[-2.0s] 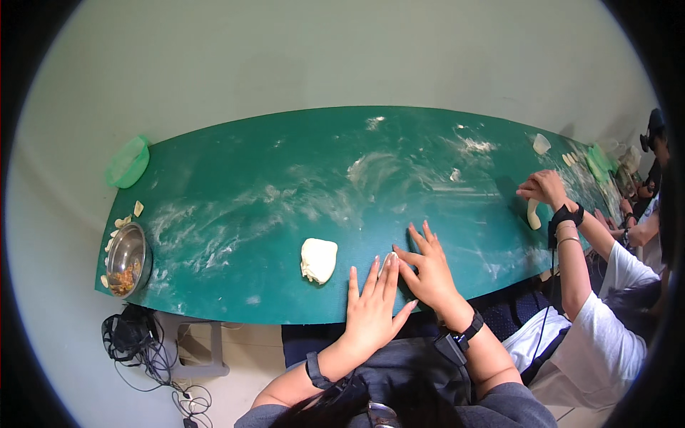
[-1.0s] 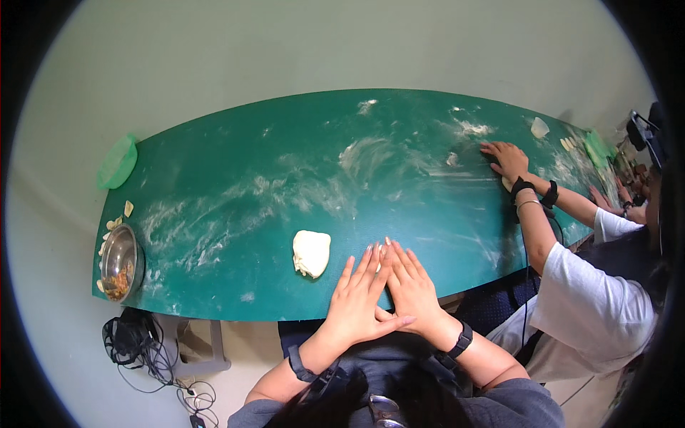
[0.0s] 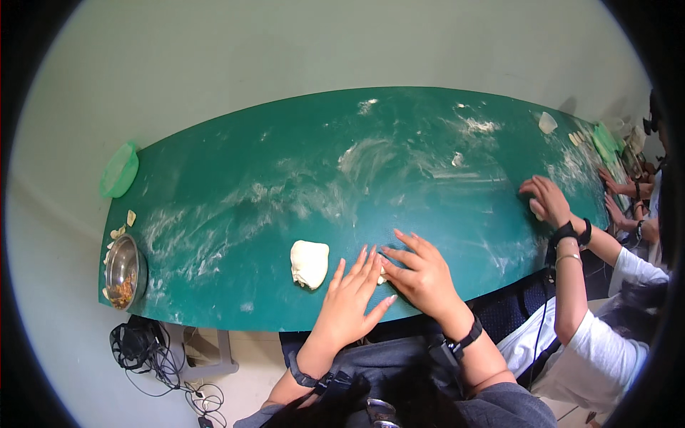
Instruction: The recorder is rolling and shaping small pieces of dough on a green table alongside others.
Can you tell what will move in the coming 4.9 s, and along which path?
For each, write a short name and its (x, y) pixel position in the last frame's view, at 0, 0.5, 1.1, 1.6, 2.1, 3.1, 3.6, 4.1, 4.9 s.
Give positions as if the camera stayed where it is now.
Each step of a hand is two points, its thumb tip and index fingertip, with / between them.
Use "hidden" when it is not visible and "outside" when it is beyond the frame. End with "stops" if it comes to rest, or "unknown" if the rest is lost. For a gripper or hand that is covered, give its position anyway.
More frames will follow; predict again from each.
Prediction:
small white dough piece: (381, 276) (378, 276) (377, 272) (377, 268) (376, 271) (374, 276) (365, 278) (368, 278) (372, 279)
left hand: (389, 301)/(378, 257) (382, 334)/(370, 280) (387, 326)/(381, 273) (392, 321)/(374, 269) (407, 313)/(378, 245) (389, 337)/(365, 279) (374, 332)/(350, 282) (412, 316)/(391, 262) (332, 260)/(290, 239)
right hand: (388, 279)/(382, 264) (371, 324)/(386, 278) (375, 320)/(386, 276) (359, 322)/(381, 272) (369, 293)/(380, 245) (389, 321)/(397, 270) (367, 321)/(372, 272) (406, 304)/(401, 267) (372, 285)/(378, 271)

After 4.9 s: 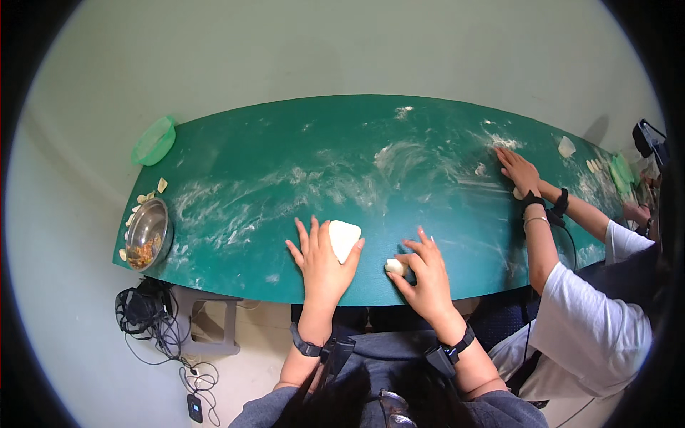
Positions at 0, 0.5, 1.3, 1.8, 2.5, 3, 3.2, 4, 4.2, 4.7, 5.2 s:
large white dough lump: (342, 240) (369, 256) (415, 291) (416, 304) (400, 306) (407, 309) (409, 307) (404, 310) (420, 305) (423, 286) (406, 264)
small white dough piece: (394, 266) (423, 265) (457, 265) (456, 291) (449, 279) (422, 285) (420, 284) (411, 289) hidden hidden hidden
left hand: (358, 245)/(323, 221) (382, 266)/(366, 236) (424, 303)/(417, 270) (426, 322)/(421, 281) (384, 301)/(407, 280) (395, 292)/(415, 282) (397, 291)/(414, 282) (399, 288)/(414, 285) (395, 289)/(418, 287) (415, 297)/(391, 256) (413, 266)/(397, 248)
right hand: (393, 273)/(400, 260) (417, 271)/(426, 264) (451, 271)/(461, 250) (447, 299)/(461, 274) (449, 287)/(458, 263) (426, 295)/(430, 281) (425, 296)/(428, 283) (392, 344)/(414, 285) (398, 329)/(439, 266) (414, 306)/(426, 253) (415, 279)/(409, 247)

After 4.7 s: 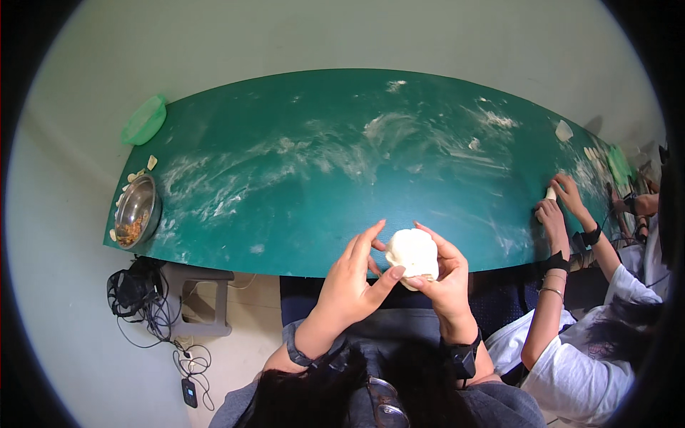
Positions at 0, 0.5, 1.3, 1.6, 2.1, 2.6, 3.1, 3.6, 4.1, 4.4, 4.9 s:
large white dough lump: (413, 257) (394, 233) (393, 202) (388, 206) (383, 210) (379, 213) (376, 215) (375, 219) hidden hidden hidden
left hand: (404, 267)/(380, 226) (402, 234)/(386, 217) (407, 199)/(389, 200) (385, 221)/(381, 191) (293, 306)/(285, 301) (401, 217)/(395, 209) (367, 309)/(359, 310) (266, 350)/(253, 362) (374, 244)/(358, 234) (436, 245)/(428, 222) (410, 235)/(409, 223)
right hand: (403, 278)/(417, 223) (405, 249)/(399, 217) (412, 180)/(412, 195) (401, 201)/(405, 200) (383, 197)/(401, 201) (382, 186)/(389, 180) (373, 191)/(384, 197) (374, 197)/(385, 202) (351, 196)/(364, 192) (353, 211)/(367, 200) (364, 194)/(376, 203)

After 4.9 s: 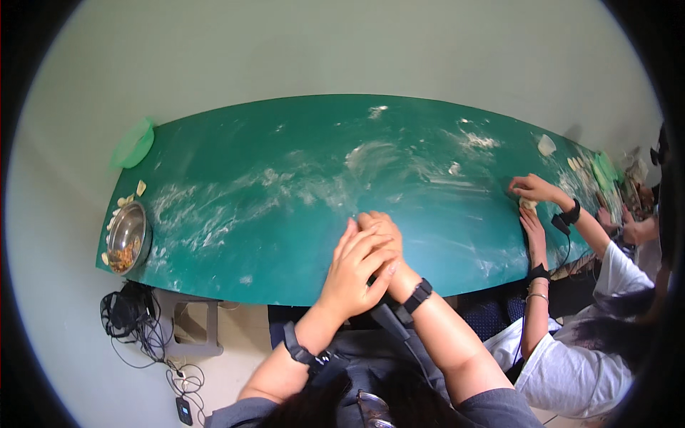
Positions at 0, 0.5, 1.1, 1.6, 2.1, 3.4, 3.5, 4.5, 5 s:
large white dough lump: hidden (362, 244) (367, 235) (358, 226) (365, 236) (351, 247) (351, 247) (355, 238) (369, 243)
left hand: (390, 265)/(389, 254) (382, 284)/(365, 244) (382, 283)/(366, 241) (385, 280)/(360, 237) (368, 285)/(354, 240) (327, 285)/(334, 276) (325, 286)/(332, 277) (337, 285)/(343, 273) (367, 270)/(363, 223)
right hand: (346, 224)/(359, 232) (359, 203)/(371, 223) (348, 188)/(362, 202) (359, 231)/(368, 221) (372, 227)/(374, 224) (345, 219)/(356, 228) (346, 218)/(357, 228) (334, 203)/(352, 218) (370, 265)/(367, 225)

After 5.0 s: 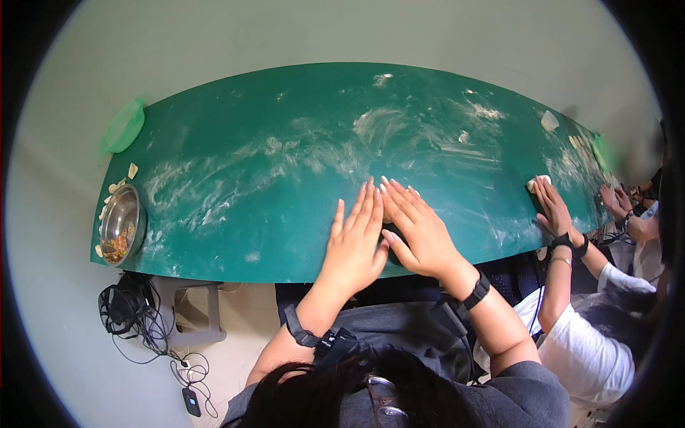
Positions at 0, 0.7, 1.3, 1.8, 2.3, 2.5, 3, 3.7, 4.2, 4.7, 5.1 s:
left hand: (382, 241)/(379, 190) (404, 275)/(386, 222) (402, 255)/(375, 200) (399, 264)/(378, 209) (398, 264)/(377, 211) (398, 259)/(376, 207) (395, 236)/(373, 189) (389, 246)/(378, 195) (387, 247)/(379, 192) (378, 237)/(374, 198) (395, 249)/(400, 240)
right hand: (386, 235)/(382, 192) (397, 261)/(401, 213) (506, 181)/(437, 161) (508, 190)/(442, 172) (456, 197)/(448, 201) (458, 190)/(445, 199) (457, 194)/(426, 197) (397, 239)/(397, 211) (390, 238)/(400, 204) (456, 218)/(411, 224) (432, 237)/(397, 246)

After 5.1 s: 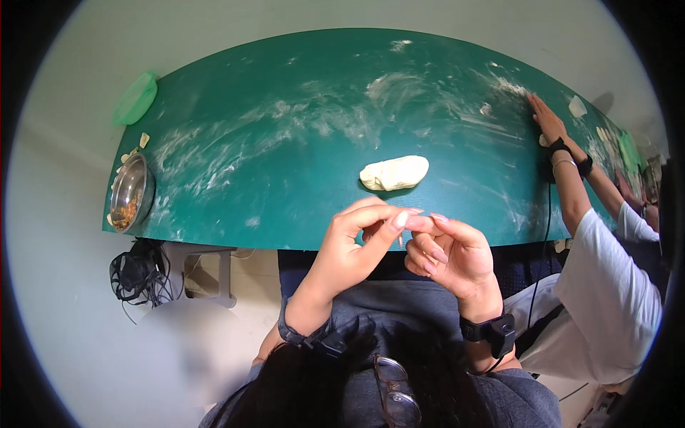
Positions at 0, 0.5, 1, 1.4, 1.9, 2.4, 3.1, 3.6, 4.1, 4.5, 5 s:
left hand: (398, 221)/(405, 211) (406, 256)/(409, 258) (419, 251)/(397, 249) (408, 235)/(411, 228) (437, 259)/(441, 239) (426, 220)/(441, 224) (351, 196)/(409, 171) (394, 215)/(415, 194) (409, 225)/(419, 187) (357, 205)/(399, 199) (411, 223)/(408, 167)
right hand: (441, 211)/(401, 217) (449, 254)/(397, 260) (447, 233)/(391, 238) (453, 221)/(403, 210) (432, 225)/(400, 198) (434, 222)/(417, 186) (491, 220)/(417, 197) (486, 260)/(399, 209) (498, 294)/(403, 203) (463, 321)/(383, 221) (513, 289)/(423, 200)

